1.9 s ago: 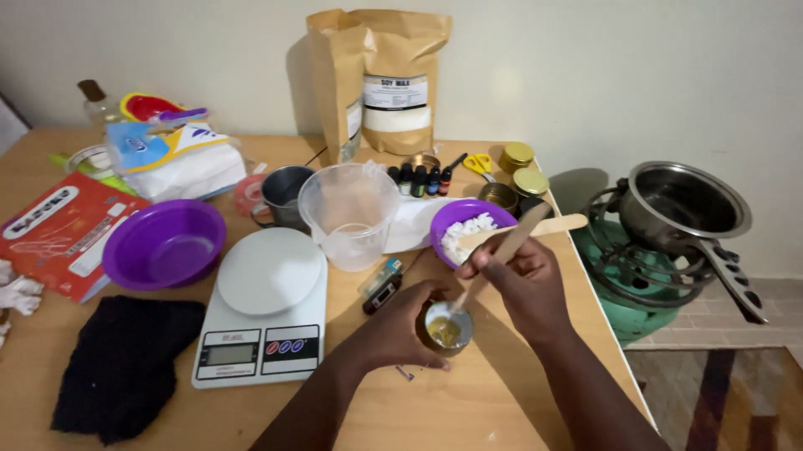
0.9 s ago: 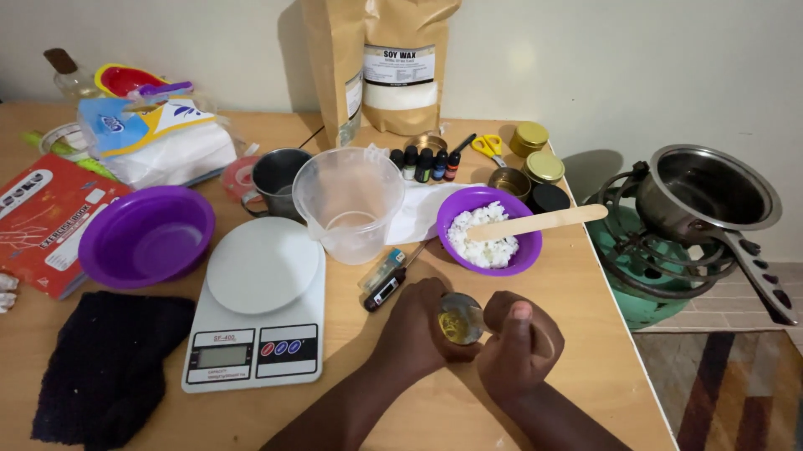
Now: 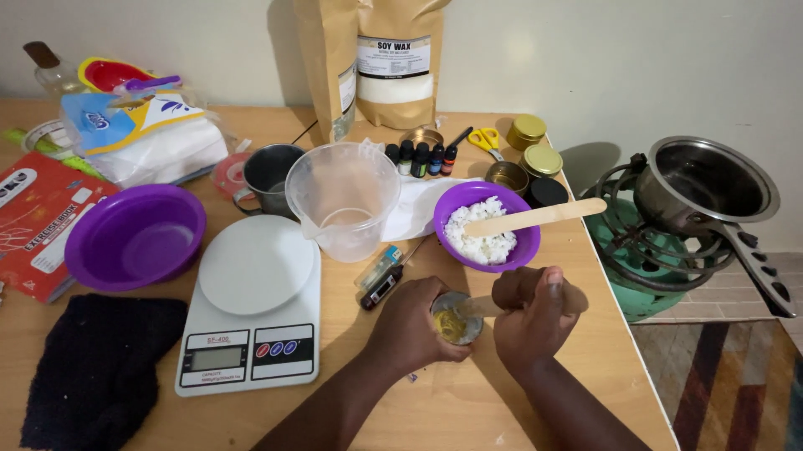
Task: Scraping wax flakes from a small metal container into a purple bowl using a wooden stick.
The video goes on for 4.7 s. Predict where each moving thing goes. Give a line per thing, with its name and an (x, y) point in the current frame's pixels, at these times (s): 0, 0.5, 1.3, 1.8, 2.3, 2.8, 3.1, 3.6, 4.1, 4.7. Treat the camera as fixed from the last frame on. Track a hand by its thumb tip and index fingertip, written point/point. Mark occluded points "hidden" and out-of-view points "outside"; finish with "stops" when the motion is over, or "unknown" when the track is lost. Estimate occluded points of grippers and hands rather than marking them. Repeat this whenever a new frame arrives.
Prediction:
small round metal tin: (455, 319) (456, 322) (459, 329) (459, 333) (463, 344) (461, 334) (463, 325) (463, 327) stops
flat wooden stick: (519, 304) (523, 299) (520, 295) (516, 293) (511, 297) (522, 334) (520, 324) (520, 307) (523, 292) (526, 338)
left hand: (470, 350)/(449, 307) (470, 358)/(458, 303) (468, 371)/(465, 317) (466, 381)/(466, 318) (455, 379)/(481, 321) (468, 368)/(465, 332) (480, 358)/(462, 307) (474, 366)/(461, 309) (481, 383)/(470, 309) (476, 368)/(461, 319)
right hand: (551, 273)/(544, 309) (555, 266)/(545, 303) (547, 264)/(535, 302) (545, 257)/(532, 300) (537, 255)/(529, 300) (550, 305)/(541, 345) (546, 292)/(526, 333) (548, 273)/(537, 313) (560, 246)/(545, 291) (545, 307)/(528, 344)

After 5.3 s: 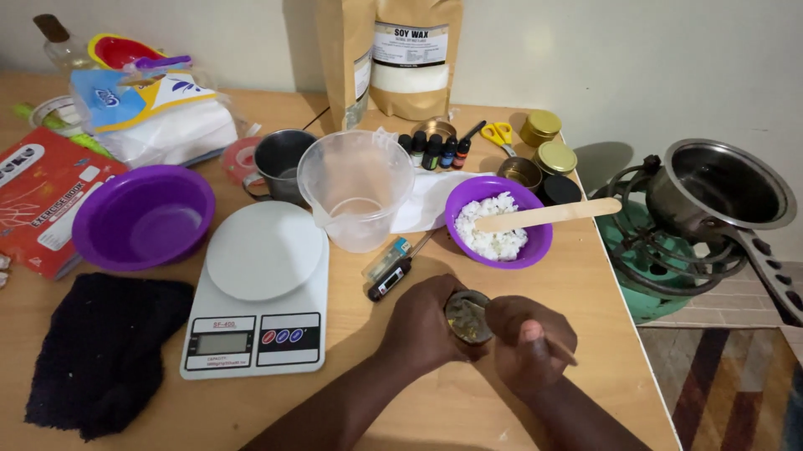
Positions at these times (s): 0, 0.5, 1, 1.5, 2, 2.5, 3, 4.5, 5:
small round metal tin: (468, 317) (471, 316) (473, 325) (470, 319) (468, 318) (468, 318) (474, 341) (470, 318) (470, 325)
flat wooden stick: (529, 336) (540, 296) (521, 278) (531, 323) (529, 310) (519, 281) (517, 284) (529, 280) (513, 274)
left hand: (481, 350)/(467, 308) (487, 357)/(470, 295) (485, 366)/(484, 293) (481, 352)/(481, 306) (474, 350)/(477, 303) (482, 356)/(472, 288) (468, 381)/(481, 332) (480, 356)/(471, 282) (482, 369)/(469, 304)
right hand: (529, 328)/(520, 349) (572, 272)/(563, 307) (562, 236)/(553, 277) (557, 303)/(524, 331) (539, 285)/(536, 320) (560, 243)/(549, 277) (542, 240)/(541, 277) (536, 248)/(548, 284) (512, 244)/(528, 271)

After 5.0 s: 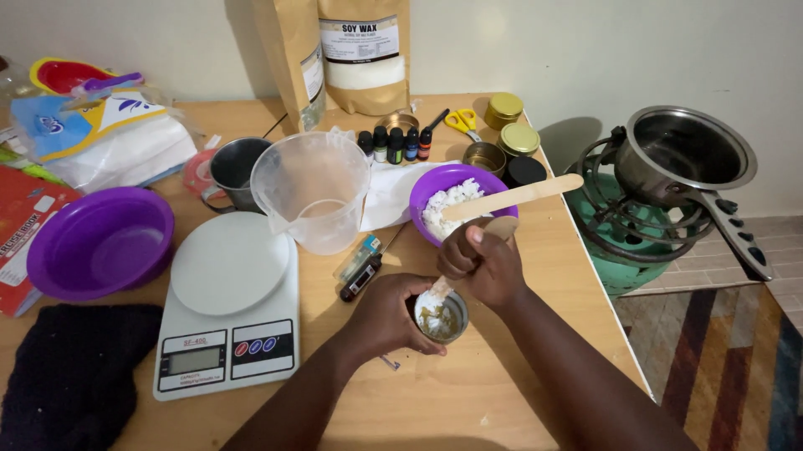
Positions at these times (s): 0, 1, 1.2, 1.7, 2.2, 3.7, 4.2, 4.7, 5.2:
flat wooden stick: (474, 261) (496, 287) (500, 292) (499, 287) (487, 268) (504, 285) (496, 267) (497, 297) (497, 278)
left hand: (453, 358)/(439, 295) (450, 369)/(451, 291) (456, 361)/(438, 289) (455, 351)/(449, 284) (461, 358)/(447, 283) (467, 338)/(451, 295) (471, 351)/(456, 298) (468, 338)/(449, 313) (469, 340)/(455, 296)
right hand: (470, 231)/(490, 257) (497, 256)/(510, 290) (510, 254)/(514, 299) (503, 253)/(503, 295) (484, 237)/(501, 274) (506, 247)/(512, 289) (502, 229)/(515, 266) (501, 264)/(497, 310) (497, 240)/(500, 289)

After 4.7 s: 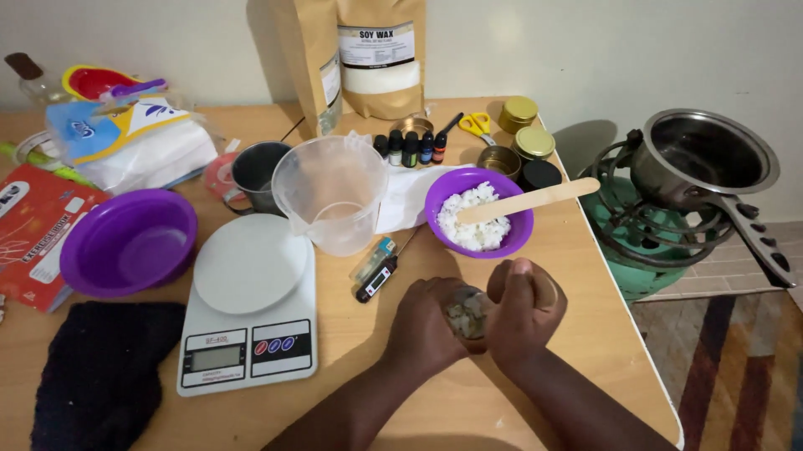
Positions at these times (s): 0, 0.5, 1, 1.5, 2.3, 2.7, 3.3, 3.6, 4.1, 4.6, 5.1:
flat wooden stick: (517, 297) (516, 278) (510, 268) (496, 273) (515, 306) (523, 282) (509, 273) (521, 302) (516, 280) (522, 273) (504, 255)
left hand: (486, 338)/(467, 313) (486, 340)/(473, 296) (488, 344)/(474, 297) (489, 346)/(466, 307) (497, 341)/(475, 299) (482, 349)/(469, 291) (480, 358)/(479, 298) (489, 350)/(480, 294) (480, 351)/(450, 291) (472, 340)/(463, 293) (478, 354)/(467, 299)
right hand: (521, 265)/(516, 310) (516, 241)/(519, 289) (507, 233)/(520, 275) (486, 247)/(507, 280) (517, 276)/(501, 322) (532, 257)/(538, 294) (520, 242)/(528, 276) (534, 276)/(520, 317) (507, 258)/(502, 283) (551, 228)/(533, 276) (512, 217)/(512, 261)

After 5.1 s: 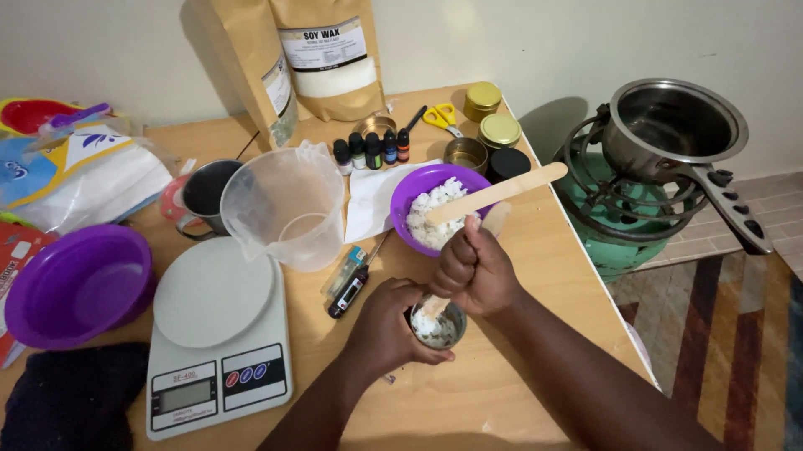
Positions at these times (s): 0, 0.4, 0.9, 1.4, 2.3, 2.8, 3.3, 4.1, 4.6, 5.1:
small round metal tin: (438, 322) (434, 322) (420, 301) (431, 173) (445, 198) (449, 196) (452, 191) (448, 194) (454, 197) (451, 187)
flat wooden stick: (468, 258) (490, 272) (497, 305) (504, 182) (508, 233) (508, 235) (539, 191) (525, 216) (538, 194) (533, 203)
left hand: (454, 362)/(439, 305) (443, 361)/(447, 298) (437, 322)/(434, 263) (437, 193)/(436, 127) (435, 200)/(464, 167) (447, 198)/(465, 169) (440, 199)/(475, 179) (429, 201)/(467, 180) (443, 199)/(474, 172) (432, 192)/(472, 158)
right hand: (472, 218)/(478, 263) (492, 229)/(496, 276) (504, 315)/(477, 318) (500, 166)/(483, 174) (473, 213)/(471, 226) (475, 199)/(471, 202) (518, 173)/(495, 189) (490, 192)/(479, 217) (508, 180)/(483, 194) (507, 174)/(488, 193)

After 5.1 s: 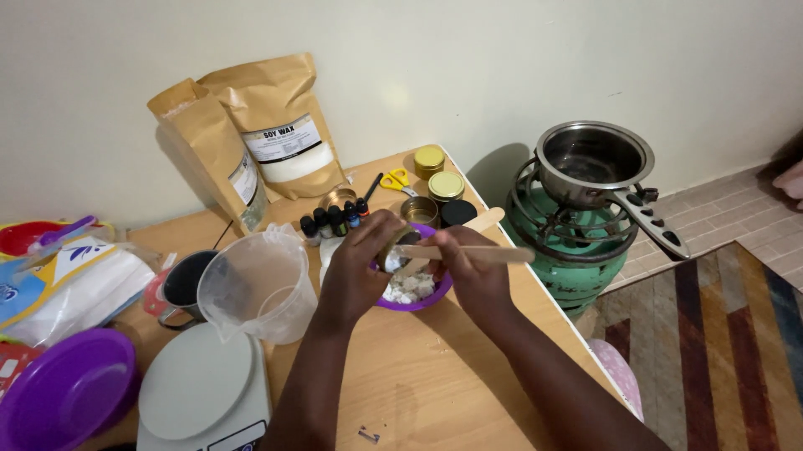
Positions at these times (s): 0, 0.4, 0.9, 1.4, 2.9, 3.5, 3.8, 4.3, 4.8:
small round metal tin: (397, 249) (388, 246) (382, 242) (369, 223) (368, 279) (399, 379) stops
flat wooden stick: (464, 253) (467, 249) (450, 256) (470, 240) (488, 234) (432, 259) (366, 266) (328, 312) (322, 314)
left hand: (384, 255)/(408, 223) (395, 249)/(397, 221) (378, 244)/(384, 214) (369, 235)/(359, 197) (388, 304)/(359, 262) (420, 299)/(391, 247) (386, 266)/(373, 289) (341, 298)/(339, 289) (320, 297)/(340, 306)
right hand: (437, 233)/(427, 250) (453, 227)/(428, 236) (452, 243)/(421, 249) (478, 219)/(444, 224) (489, 213)/(455, 228) (414, 268)/(417, 262) (453, 247)/(450, 220) (490, 226)/(537, 227) (467, 235)/(488, 233)

